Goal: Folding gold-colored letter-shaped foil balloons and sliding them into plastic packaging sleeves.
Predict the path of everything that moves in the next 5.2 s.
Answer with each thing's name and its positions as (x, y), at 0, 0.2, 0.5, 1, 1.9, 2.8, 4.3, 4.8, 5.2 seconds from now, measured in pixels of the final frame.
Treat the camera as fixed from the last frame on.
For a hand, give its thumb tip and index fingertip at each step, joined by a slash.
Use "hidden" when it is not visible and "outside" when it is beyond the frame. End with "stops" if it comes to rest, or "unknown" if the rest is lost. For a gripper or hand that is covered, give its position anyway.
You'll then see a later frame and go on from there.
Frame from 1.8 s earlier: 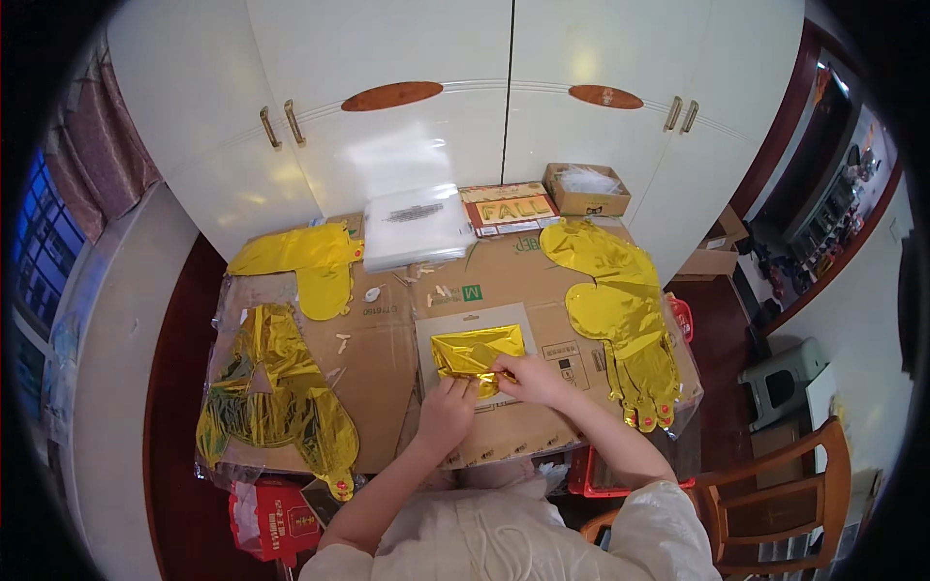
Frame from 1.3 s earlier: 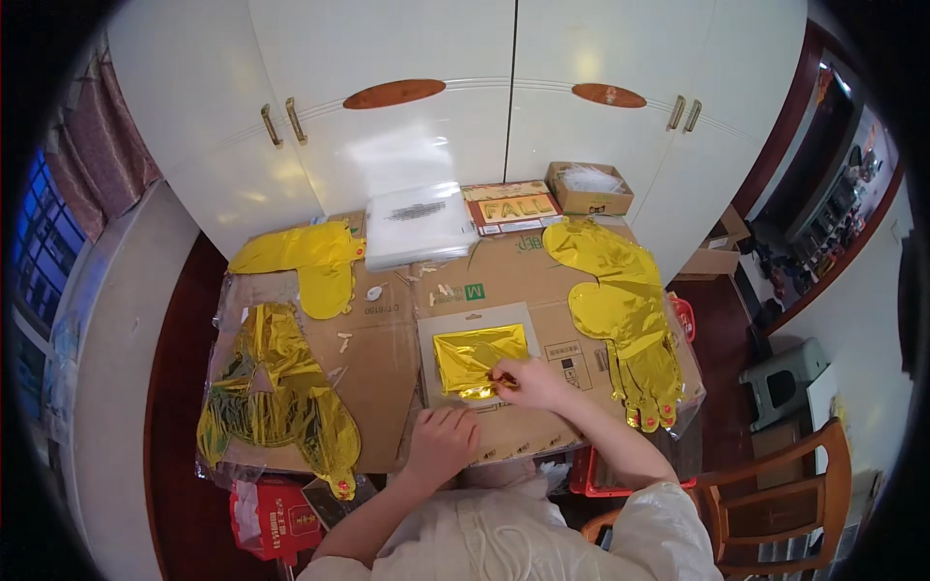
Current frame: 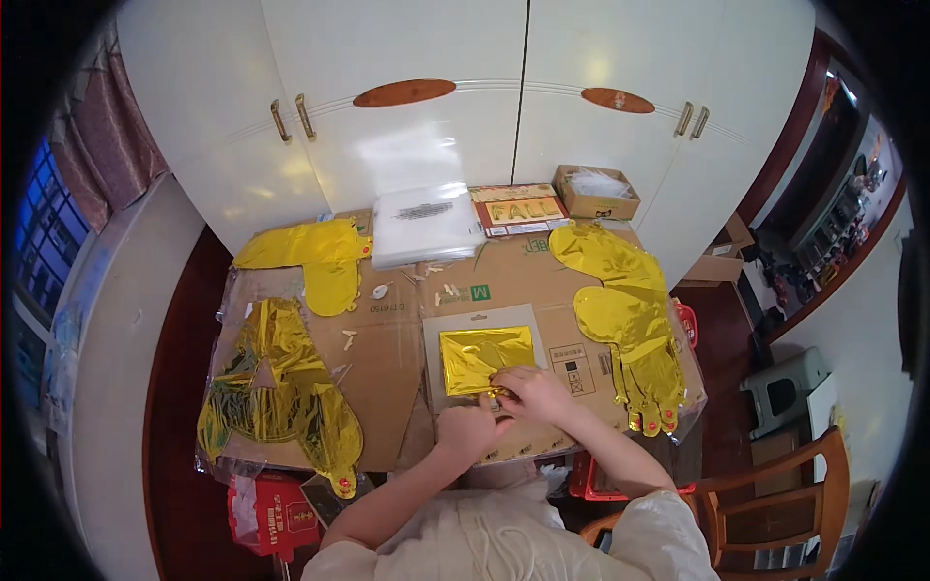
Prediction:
left hand: (507, 424)/(481, 402) (493, 429)/(483, 407) (490, 364)/(492, 332) (492, 370)/(497, 343) stops
right hand: (502, 398)/(498, 383) (501, 399)/(497, 384) (503, 398)/(496, 384) (506, 410)/(496, 384) (524, 405)/(512, 389) (503, 406)/(497, 394) (529, 360)/(531, 353) (528, 368)/(533, 373) (526, 380)/(533, 390)

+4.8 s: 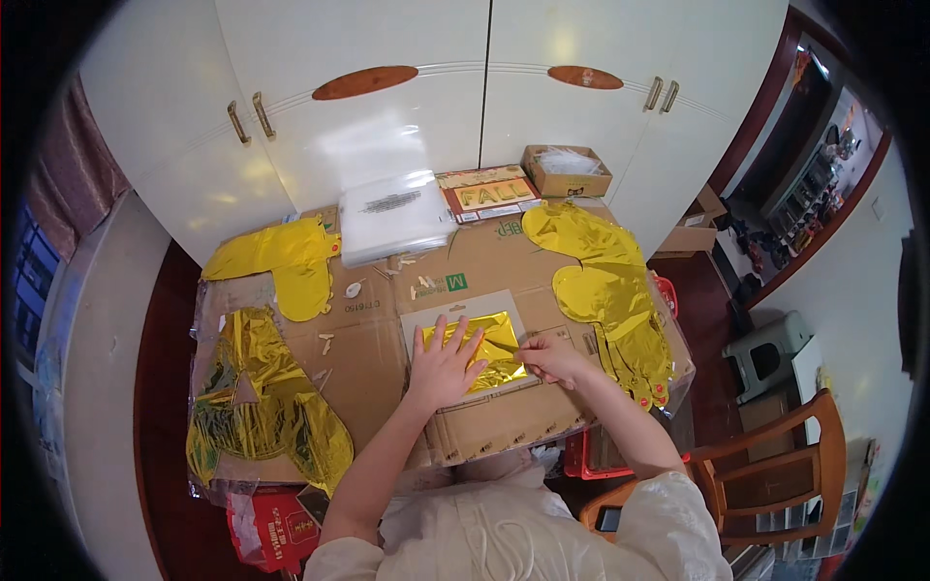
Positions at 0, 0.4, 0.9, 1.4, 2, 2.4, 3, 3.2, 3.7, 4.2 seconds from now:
right hand: (513, 354)/(518, 359) (511, 367)/(519, 376) (512, 370)/(518, 376) (510, 372)/(518, 373) (486, 365)/(479, 327) (494, 335)/(488, 302) (476, 361)/(471, 319) (475, 366)/(473, 320) (471, 384)/(471, 320) (480, 333)/(475, 310)

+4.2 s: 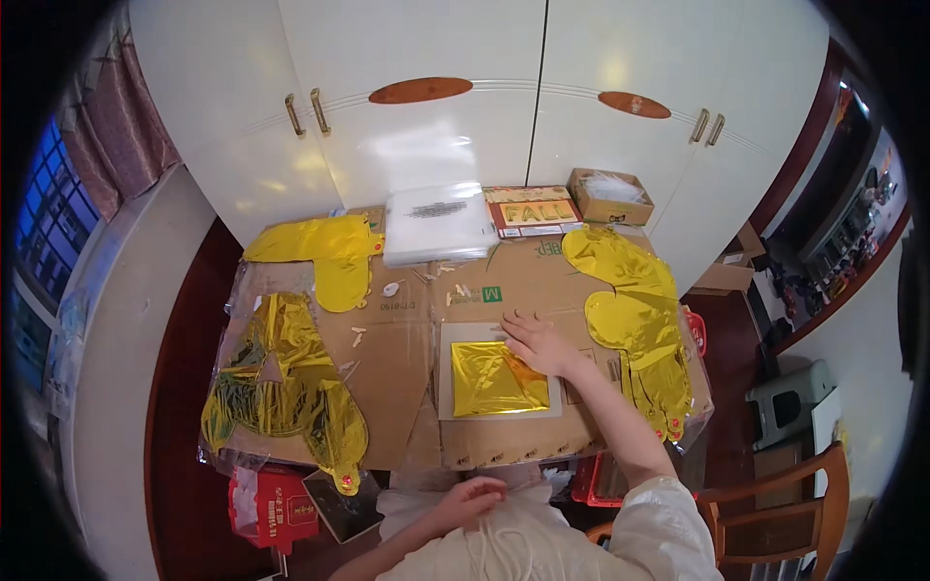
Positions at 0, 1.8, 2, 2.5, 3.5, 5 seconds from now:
folded gold foil balloon: (498, 378) (420, 421) (403, 431) (397, 437) (441, 425) (427, 376)
cardboard backing card: (498, 370) (420, 413) (402, 423) (396, 430) (440, 420) (426, 371)
clear plastic sleeve: hidden (434, 223) (444, 277) (483, 329) (449, 356) (424, 367)
left hand: (496, 497)/(503, 482) (417, 460)/(422, 449) (408, 468)/(409, 455) (402, 468)/(406, 459) (446, 458)/(453, 452) (433, 409)/(440, 402)
right hand: (508, 345)/(506, 323) (454, 240)/(458, 238) (458, 333)/(459, 321) (482, 381)/(479, 368) (466, 395)/(462, 386) (463, 414)/(451, 387)

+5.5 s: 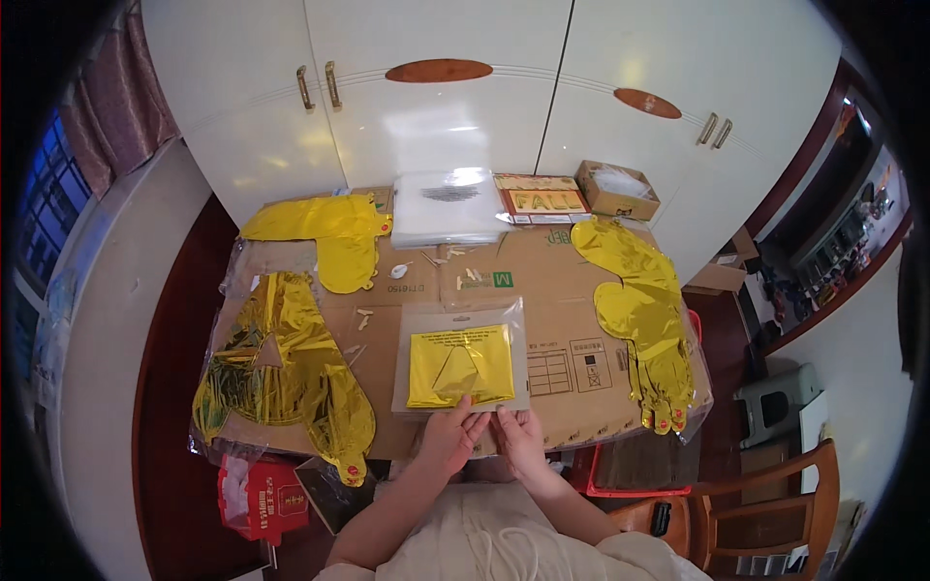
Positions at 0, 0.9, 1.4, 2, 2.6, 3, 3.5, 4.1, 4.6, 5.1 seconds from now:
folded gold foil balloon: (461, 366) (482, 377) stops
cardboard backing card: (461, 360) (482, 372) (483, 369) (481, 370) (483, 366) (482, 364) (483, 365) (488, 364) (481, 367) (481, 368)
clear plastic sleeve: (461, 357) (482, 373) stops
left hand: (462, 394)/(470, 391) (446, 437)/(440, 417) (452, 434)/(441, 431) (449, 433)/(430, 370) (439, 425)/(441, 415) (439, 426)/(440, 415) (439, 425)/(440, 417) (436, 301)/(437, 296) (456, 262)/(451, 254) (430, 320)/(429, 311)
right hand: (498, 408)/(495, 392) (532, 411)/(532, 418) (537, 409)/(538, 409) (535, 411)/(530, 391) (509, 441)/(496, 423) (491, 449)/(486, 421) (480, 454)/(482, 413) (495, 445)/(489, 425) (516, 421)/(510, 402) (490, 414)/(483, 396)

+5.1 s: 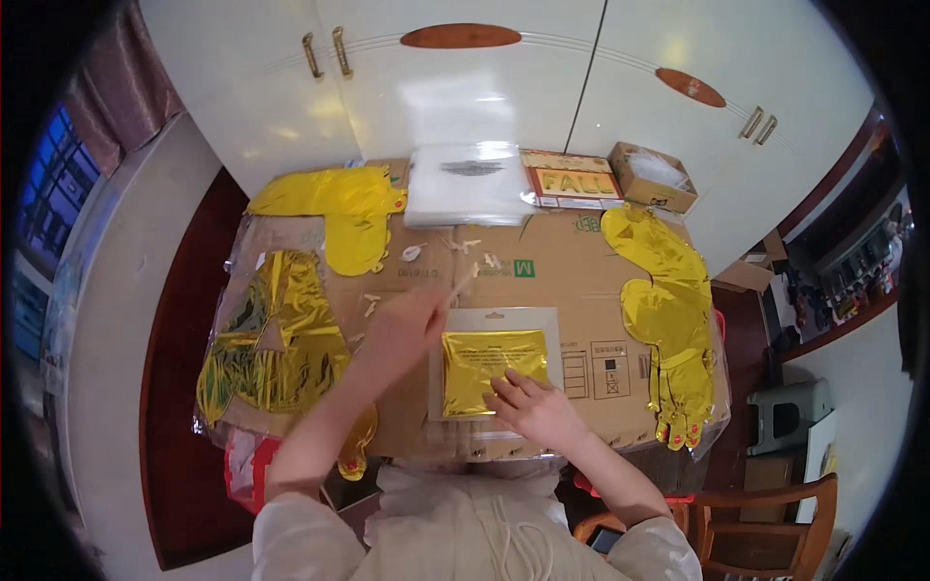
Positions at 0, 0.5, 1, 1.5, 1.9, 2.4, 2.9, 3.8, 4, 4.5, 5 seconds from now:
thin clear plastic straw: (459, 288) (441, 436) (443, 430) (437, 407) (438, 398) (438, 396) hidden hidden hidden hidden hidden
left hand: (441, 313)/(440, 302) (434, 467)/(431, 463) (439, 463)/(435, 461) (441, 436)/(432, 432) (441, 429)/(435, 426) (438, 423)/(429, 429) (438, 418)/(428, 425) (526, 433)/(542, 414) (544, 422)/(566, 404) (543, 424)/(568, 408) (560, 427)/(583, 413)
right hand: (500, 414)/(493, 395) (495, 410)/(491, 396) (494, 411)/(492, 396) (495, 412)/(490, 397) (495, 413)/(490, 397) (494, 418)/(489, 397) (496, 419)/(490, 400) (561, 441)/(565, 430) (553, 443)/(559, 435) (550, 444)/(559, 439) (566, 452)/(571, 448)

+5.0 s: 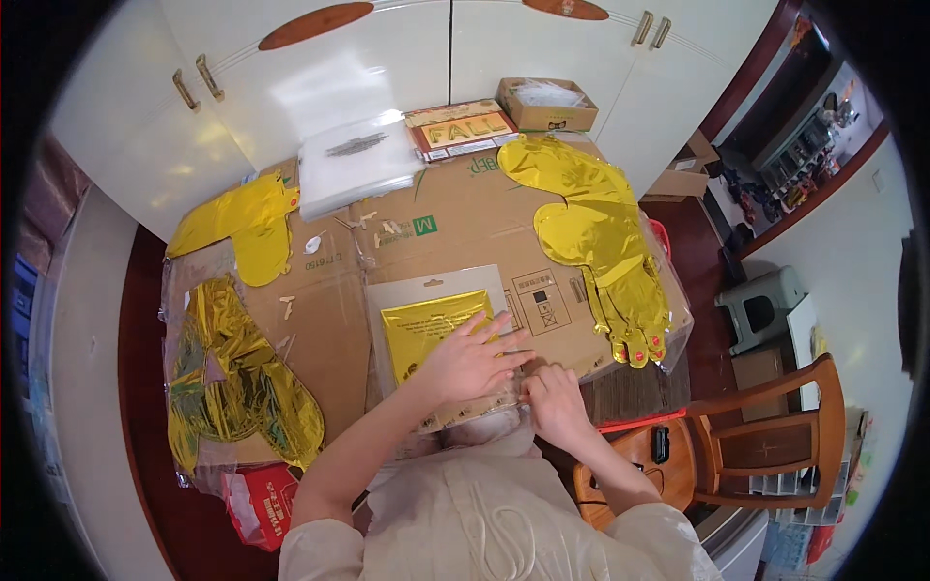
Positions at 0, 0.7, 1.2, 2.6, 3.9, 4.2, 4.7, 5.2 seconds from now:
folded gold foil balloon: (437, 336) (441, 345) (441, 347) (434, 341) (450, 357) (449, 357) (454, 353) (454, 348)
cardboard backing card: (437, 328) (440, 338) (439, 339) (432, 333) (449, 350) (449, 350) (453, 345) (454, 341)
clear plastic sleeve: (439, 337) (441, 346) (441, 348) (433, 344) (450, 355) (449, 354) (454, 347) (454, 342)
left hand: (510, 375)/(529, 354) (440, 451)/(464, 421) (394, 469)/(396, 462) (315, 484)/(310, 476) (397, 437)/(402, 432) (397, 419)/(396, 420) (405, 391)/(395, 395) (473, 436)/(455, 388)
right hand: (523, 399)/(527, 393) (465, 484)/(467, 478) (484, 399)/(470, 385) (420, 396)/(413, 388) (522, 411)/(512, 392) (518, 399)/(522, 389) (515, 383)/(522, 381) (513, 397)/(495, 380)

